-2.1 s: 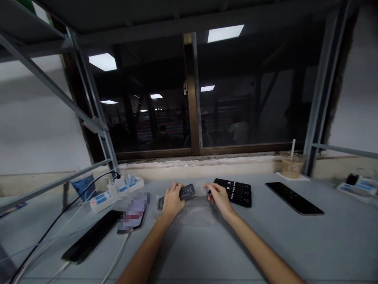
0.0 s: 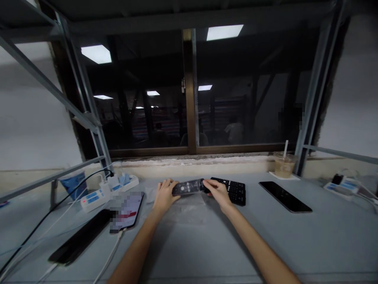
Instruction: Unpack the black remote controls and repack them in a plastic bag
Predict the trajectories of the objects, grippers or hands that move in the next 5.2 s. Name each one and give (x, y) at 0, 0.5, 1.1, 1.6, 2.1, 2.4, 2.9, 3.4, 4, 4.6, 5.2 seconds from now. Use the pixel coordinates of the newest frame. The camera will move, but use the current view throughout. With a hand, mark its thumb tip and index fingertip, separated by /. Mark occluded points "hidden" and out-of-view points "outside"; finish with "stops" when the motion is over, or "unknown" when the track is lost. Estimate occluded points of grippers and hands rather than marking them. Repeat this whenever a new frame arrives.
black remote control: (186, 188) (213, 183) (220, 185) (218, 185) (206, 187) (202, 192) (205, 193) (213, 181) (213, 176) (211, 176) (202, 179)
clear plastic bag: (172, 190) (175, 192) (182, 196) (182, 202) (176, 193) (177, 191) (177, 192) (171, 185) (180, 201) (175, 193) (170, 197)
left hand: (178, 195)/(180, 185) (180, 194)/(180, 187) (182, 202)/(187, 193) (189, 212)/(188, 200) (180, 195)/(175, 186) (184, 196)/(177, 201) (183, 196)/(186, 197) (176, 187)/(177, 182) (179, 202)/(188, 200) (182, 195)/(183, 191) (180, 201)/(190, 189)
right hand: (204, 182)/(203, 182) (232, 172)/(228, 174) (231, 171)/(230, 171) (228, 172)/(227, 169) (208, 190)/(209, 186) (204, 199)/(205, 192) (205, 200)/(205, 190) (208, 184)/(213, 179) (209, 186)/(214, 176) (213, 184)/(212, 175) (213, 186)/(204, 176)

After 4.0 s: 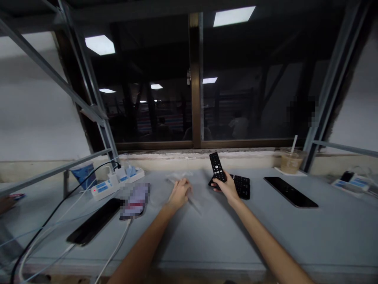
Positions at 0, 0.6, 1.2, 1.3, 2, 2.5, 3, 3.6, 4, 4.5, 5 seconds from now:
black remote control: (218, 170) (216, 170) (206, 172) (207, 170) (212, 164) (215, 172) (215, 178) (207, 182) (196, 188) (190, 187) (204, 178)
clear plastic bag: (184, 192) (180, 185) (175, 188) (175, 188) (175, 184) (174, 185) (175, 185) (173, 189) (172, 190) (175, 186) (194, 181)
left hand: (184, 194)/(193, 192) (187, 187)/(188, 183) (185, 193)/(195, 182) (184, 191)/(195, 185) (184, 188)/(189, 190) (187, 187)/(190, 185) (193, 190)/(194, 183) (195, 191)/(194, 186) (194, 190)/(192, 188) (195, 189)/(195, 181) (191, 189)/(189, 179)
right hand: (214, 180)/(218, 170) (217, 177)/(217, 168) (218, 180)/(208, 170) (220, 180)/(208, 170) (226, 178)/(212, 168) (228, 168)/(229, 164) (227, 169)/(226, 166) (225, 169)/(218, 172) (204, 182)/(204, 181) (200, 186)/(195, 183) (223, 168)/(214, 173)

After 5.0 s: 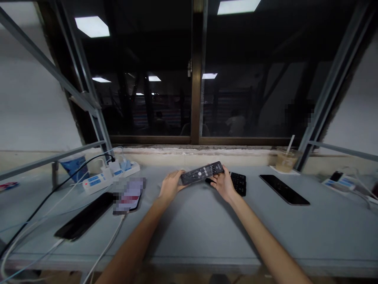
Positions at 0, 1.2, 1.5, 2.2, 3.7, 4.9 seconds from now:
black remote control: (201, 174) (184, 182) (185, 181) (188, 194) (181, 193) (181, 193)
black remote control: (231, 189) (231, 189) (231, 189) (231, 189) (222, 186) (220, 186)
clear plastic bag: (191, 177) (187, 182) (189, 180) (192, 193) (185, 192) (185, 192)
left hand: (188, 184)/(186, 175) (189, 186)/(192, 174) (194, 184)/(194, 173) (199, 199)/(196, 187) (173, 187)/(174, 181) (168, 180)/(176, 174)
right hand: (221, 165)/(212, 170) (204, 179)/(202, 173) (204, 175)/(201, 174) (202, 183)/(203, 178) (215, 186)/(215, 178) (217, 185)/(214, 180)

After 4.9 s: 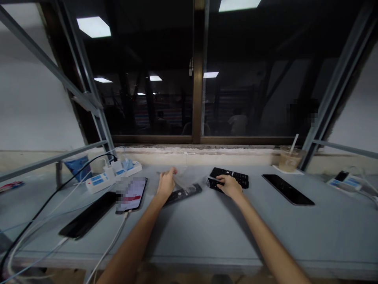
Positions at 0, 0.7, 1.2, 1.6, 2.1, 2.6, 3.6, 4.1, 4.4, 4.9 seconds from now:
black remote control: (222, 186) (213, 186) (212, 186) (214, 167) (213, 166) (212, 163) (215, 174) (205, 179) (199, 180) (190, 185)
clear plastic bag: (178, 181) (173, 179) (173, 176) (174, 176) (169, 177) (171, 180) (172, 182) stops
left hand: (170, 179)/(177, 174) (182, 177)/(181, 181) (176, 180)/(186, 171) (178, 181)/(187, 176) (178, 180)/(183, 180) (182, 182)/(187, 174) (194, 185)/(194, 174) (195, 188)/(196, 182) (191, 185)/(192, 179) (193, 187)/(197, 180)
right hand: (219, 185)/(216, 180) (213, 187)/(213, 178) (212, 191)/(213, 188) (218, 171)/(219, 166) (222, 171)/(218, 172) (220, 166)/(225, 160) (228, 165)/(229, 165) (221, 167)/(221, 172) (212, 171)/(212, 174) (198, 183)/(197, 177)

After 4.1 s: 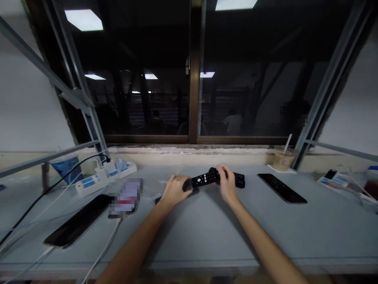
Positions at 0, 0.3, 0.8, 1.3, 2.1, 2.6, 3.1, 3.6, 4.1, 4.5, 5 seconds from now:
black remote control: (177, 196) (177, 196) (177, 196) (177, 196) (177, 196) (177, 196) (177, 196) (180, 199) (185, 199) (185, 196) (187, 194)
black remote control: (203, 180) (196, 181) (186, 186) (188, 182) (187, 182) (184, 188) (176, 180) (172, 191) (179, 187) (182, 188) (184, 186)
clear plastic bag: (169, 185) (168, 185) (167, 184) (172, 185) (188, 181) (188, 187) (180, 173) (174, 186) (181, 187) (184, 187) (186, 185)
left hand: (192, 189)/(192, 182) (187, 186)/(189, 180) (190, 188)/(194, 180) (190, 186)/(189, 170) (193, 186)/(192, 175) (196, 189)/(196, 177) (185, 177)/(179, 172) (183, 184)/(177, 184) (193, 201)/(194, 184) (195, 194)/(192, 181) (193, 187)/(190, 185)
right hand: (218, 168)/(218, 172) (209, 171)/(209, 175) (195, 184)/(194, 178) (202, 174)/(197, 174) (205, 176)/(202, 170) (203, 177)/(201, 171) (204, 183)/(198, 177) (194, 193)/(189, 191) (199, 185)/(194, 184) (199, 187)/(195, 183) (202, 185)/(202, 184)

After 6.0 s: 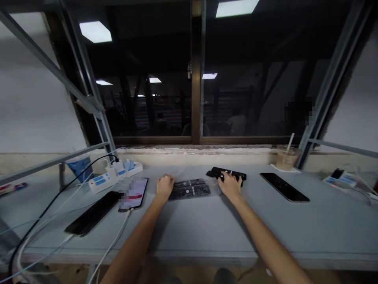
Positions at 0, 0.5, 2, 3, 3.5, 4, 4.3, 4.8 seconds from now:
black remote control: (224, 178) (213, 178) (208, 176) (201, 176) (203, 174) (208, 166) (208, 166) (212, 163)
clear plastic bag: (167, 179) (168, 176) (169, 176) (181, 180) (178, 176) (176, 179) stops
left hand: (173, 179)/(174, 181) (171, 180)/(175, 180) (168, 180)/(171, 179) (178, 181)/(180, 180) (185, 175)/(181, 179) (183, 180)/(189, 170) (183, 179)/(185, 178) (179, 179)/(185, 173)
right hand: (220, 178)/(221, 173) (219, 179)/(220, 174) (209, 174)/(208, 172) (207, 179)/(202, 175) (209, 177)/(204, 171) (213, 168)/(216, 163) (212, 170)/(212, 164) (217, 166)/(220, 160)

